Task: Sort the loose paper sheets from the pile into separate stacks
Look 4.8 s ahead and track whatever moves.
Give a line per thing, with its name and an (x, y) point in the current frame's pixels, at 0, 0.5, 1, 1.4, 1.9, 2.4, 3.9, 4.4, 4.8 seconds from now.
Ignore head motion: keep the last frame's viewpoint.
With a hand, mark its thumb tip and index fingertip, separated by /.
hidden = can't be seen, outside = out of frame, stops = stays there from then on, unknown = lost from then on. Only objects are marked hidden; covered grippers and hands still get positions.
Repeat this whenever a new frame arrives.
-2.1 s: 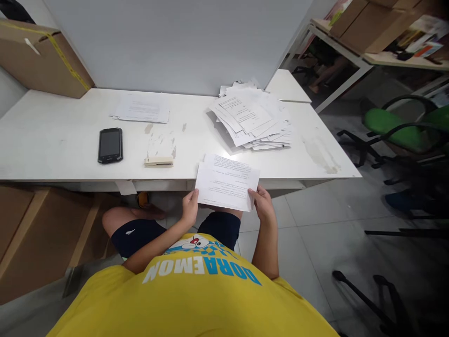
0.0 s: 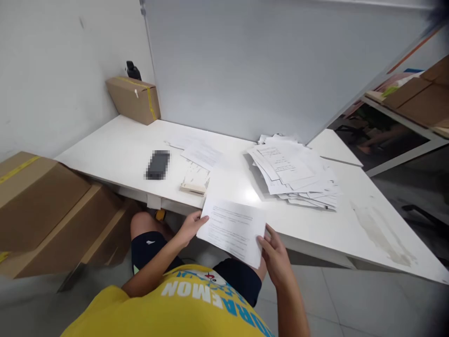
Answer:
white printed sheets with dense text: (232, 228) (233, 214) (230, 216) (227, 218) (229, 216) (230, 217) (294, 158) (291, 167) (297, 165)
left hand: (211, 216)/(210, 219) (209, 211)/(205, 217) (204, 212)/(200, 212) (201, 215)/(196, 212) (195, 211)/(195, 204) (199, 196)/(208, 191) (201, 186)/(207, 185) stops
right hand: (260, 234)/(265, 222) (252, 234)/(257, 220) (250, 236)/(256, 223) (248, 239)/(252, 226) (250, 238)/(255, 226) (251, 239)/(253, 229) (300, 178)/(313, 179) (273, 188)/(291, 189) (260, 173)/(260, 168)

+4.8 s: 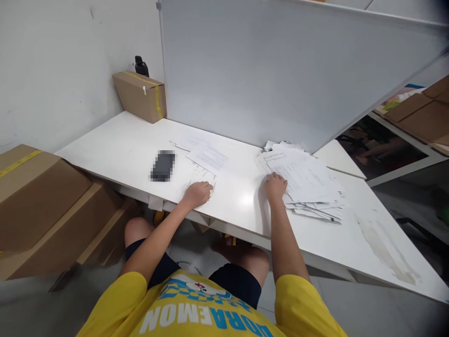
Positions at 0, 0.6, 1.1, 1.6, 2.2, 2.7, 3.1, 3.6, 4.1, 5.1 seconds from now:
white printed sheets with paragraphs: (208, 157) (208, 157) (206, 157) (223, 175) (238, 195) (238, 196) (238, 195) (237, 194) (236, 194) (242, 193)
left hand: (208, 190)/(211, 190) (207, 190)/(211, 191) (205, 191)/(209, 192) (205, 189)/(210, 190) (209, 189)/(218, 181) (210, 187)/(216, 181) stops
right hand: (267, 180)/(267, 175) (255, 170)/(260, 162) (207, 153)/(211, 151) (228, 173)/(230, 171) (249, 192)/(252, 193) (250, 189)/(253, 193) (253, 188)/(254, 193) (253, 189)/(253, 192) (252, 189)/(253, 193) (257, 181)/(264, 182)

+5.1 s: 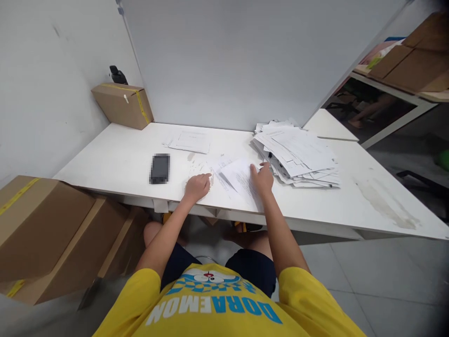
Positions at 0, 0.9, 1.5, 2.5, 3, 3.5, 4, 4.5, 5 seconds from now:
white printed sheets with paragraphs: (240, 180) (241, 194) (241, 208) (251, 185) (241, 208) (236, 207) (235, 208) (255, 197) (298, 144)
left hand: (207, 179)/(211, 175) (216, 208)/(220, 204) (231, 208)/(229, 203) (227, 190)/(225, 184) (218, 208)/(212, 203) (207, 206)/(204, 201) (211, 190)/(216, 185) (210, 192)/(214, 186) (209, 197)/(213, 186)
right hand: (252, 165)/(259, 164) (253, 185)/(251, 178) (290, 202)/(284, 204) (272, 198)/(275, 196) (266, 219)/(267, 210) (261, 215)/(262, 205) (260, 216)/(261, 207) (286, 206)/(287, 199) (304, 156)/(314, 152)

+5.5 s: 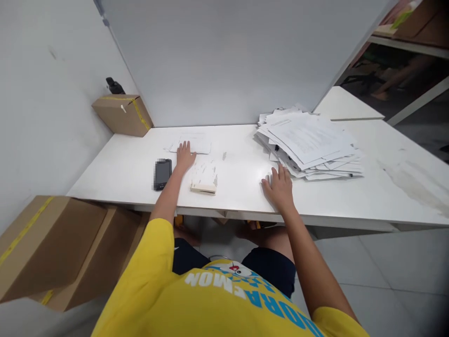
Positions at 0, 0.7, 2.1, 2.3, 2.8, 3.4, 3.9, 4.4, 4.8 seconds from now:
white sheets with a bordered title page: (192, 143) (213, 147) (223, 151) (225, 150) (222, 156) (217, 154) (215, 144) (218, 143) (227, 139)
left hand: (194, 155)/(190, 145) (201, 152)/(200, 151) (204, 155)/(204, 146) (207, 155)/(203, 147) (194, 156)/(188, 150) (205, 152)/(200, 143) (197, 146)/(196, 147) (194, 142)/(191, 151) (188, 140)/(186, 146)
right hand: (263, 180)/(270, 168) (224, 152)/(229, 147) (232, 137)/(236, 141) (235, 140)/(241, 141) (233, 146)/(238, 149) (230, 143)/(237, 149) (232, 146)/(233, 143) (238, 144)/(238, 141) (245, 144)/(245, 142)

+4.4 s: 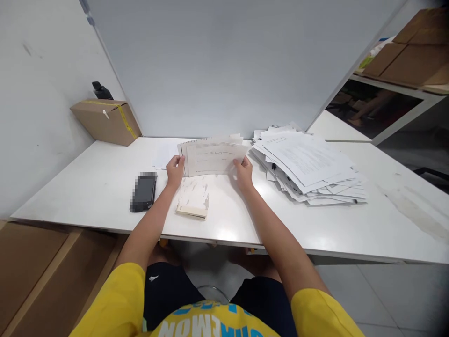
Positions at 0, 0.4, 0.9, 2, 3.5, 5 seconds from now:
white sheets with a bordered title page: (213, 157) (222, 153) (223, 156) (241, 232) hidden (303, 152)
white sheets with short printed lines: hidden hidden (195, 160) (195, 160) (195, 160) (206, 169)
left hand: (184, 155)/(181, 164) (179, 152)/(176, 158) (204, 154)/(197, 140) (197, 212)/(204, 201) (185, 216)/(200, 201) (192, 185)/(196, 179)
right hand: (234, 159)/(234, 156) (242, 159)/(242, 157) (247, 158)/(249, 155) (273, 254)/(275, 246) unknown

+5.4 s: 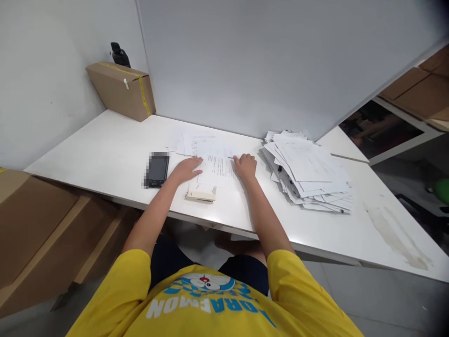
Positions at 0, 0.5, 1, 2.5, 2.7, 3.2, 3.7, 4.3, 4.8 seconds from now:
white sheets with short printed lines: (219, 167) (219, 169) (220, 166) (232, 159) (253, 189) (248, 216) (246, 218) (244, 218) (296, 205)
left hand: (201, 171)/(203, 160) (202, 170)/(202, 159) (204, 169)/(203, 161) (197, 152)/(192, 153) (200, 153)/(197, 154) (210, 167)/(209, 167) (221, 185)/(223, 179) (222, 185)/(223, 177) (220, 178)/(220, 172)
right hand: (236, 157)/(239, 159) (234, 157)/(236, 160) (243, 150)/(240, 155) (252, 172)/(251, 164) (271, 201)/(272, 191) (269, 222)/(267, 209) (269, 223)/(266, 212) (269, 223)/(268, 215) (289, 229)/(301, 223)

